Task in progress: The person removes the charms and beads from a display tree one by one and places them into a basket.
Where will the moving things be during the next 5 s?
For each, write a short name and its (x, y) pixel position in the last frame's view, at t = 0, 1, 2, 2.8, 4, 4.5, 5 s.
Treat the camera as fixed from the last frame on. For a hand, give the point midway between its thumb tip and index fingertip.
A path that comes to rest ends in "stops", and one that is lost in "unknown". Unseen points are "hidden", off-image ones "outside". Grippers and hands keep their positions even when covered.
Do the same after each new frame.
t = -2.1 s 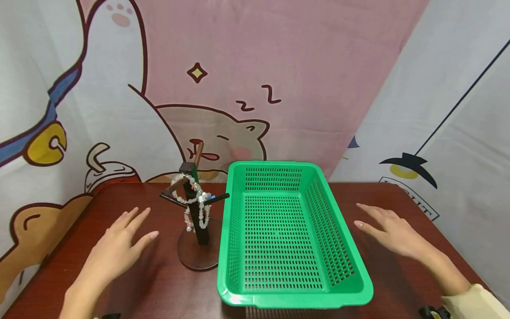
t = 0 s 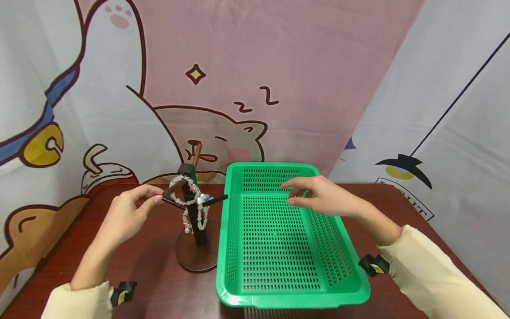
white bead bracelet with pink charm: (183, 190) (183, 190) (182, 190) (182, 191) (178, 193) (172, 199) (166, 210)
right hand: (290, 197) (238, 202) (202, 193) (199, 192) (195, 195) (189, 201) (186, 207)

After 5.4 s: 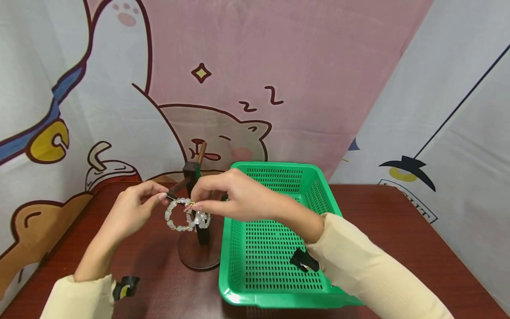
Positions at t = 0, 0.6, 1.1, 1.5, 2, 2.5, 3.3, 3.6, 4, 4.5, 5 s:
white bead bracelet with pink charm: (180, 214) (216, 220) (251, 212) (258, 203) (254, 207) (255, 218) stops
right hand: (199, 211) (236, 218) (264, 210) (270, 201) (264, 205) (264, 217) (266, 210) (265, 208) (257, 208) (244, 214) (228, 222)

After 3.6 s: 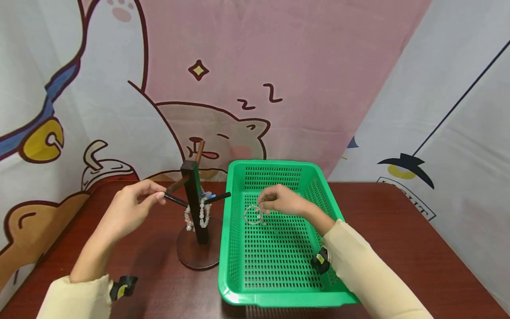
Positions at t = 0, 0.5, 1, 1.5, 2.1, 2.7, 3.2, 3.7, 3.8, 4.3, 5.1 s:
clear bead bracelet: (204, 211) (204, 211) (204, 211) (204, 211) (204, 211) (204, 211) (207, 212) (209, 212) (209, 212) (214, 209) (222, 206)
right hand: (264, 207) (256, 207) (243, 213) (226, 221) (215, 225) (211, 228) (217, 229) (220, 227) (221, 227) (227, 223) (239, 215)

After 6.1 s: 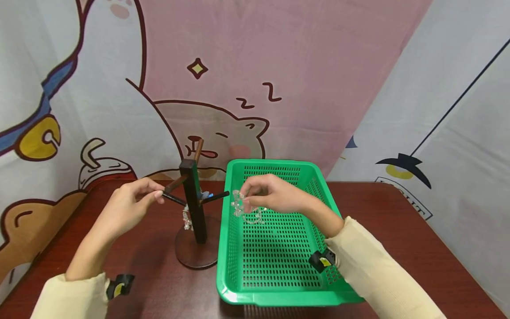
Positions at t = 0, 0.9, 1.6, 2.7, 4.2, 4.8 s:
clear bead bracelet: (238, 203) (251, 208) (253, 222) (258, 227) stops
right hand: (248, 203) (260, 207) (262, 219) (263, 209) (231, 198) (230, 198)

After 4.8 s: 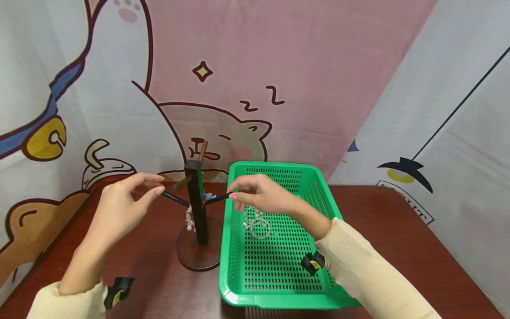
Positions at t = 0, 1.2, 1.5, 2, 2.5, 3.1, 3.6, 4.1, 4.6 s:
left hand: (168, 184) (185, 190) (179, 188) (165, 178) (158, 170) (154, 162) stops
right hand: (234, 199) (238, 202) (245, 206) (252, 210) (253, 212) (251, 211) (234, 200) (219, 190) (213, 192)

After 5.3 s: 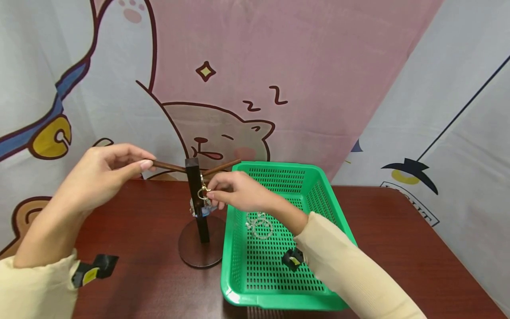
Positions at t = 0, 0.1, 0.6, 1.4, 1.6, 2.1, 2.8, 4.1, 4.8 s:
blue charm keychain with gold ring: (205, 197) (205, 197) (208, 198) (223, 191) (226, 191) (235, 188) (244, 183) (257, 216) (256, 224)
right hand: (213, 198) (212, 199) (216, 196) (232, 191) (236, 190) (245, 186) (254, 183) (265, 211) (264, 216)

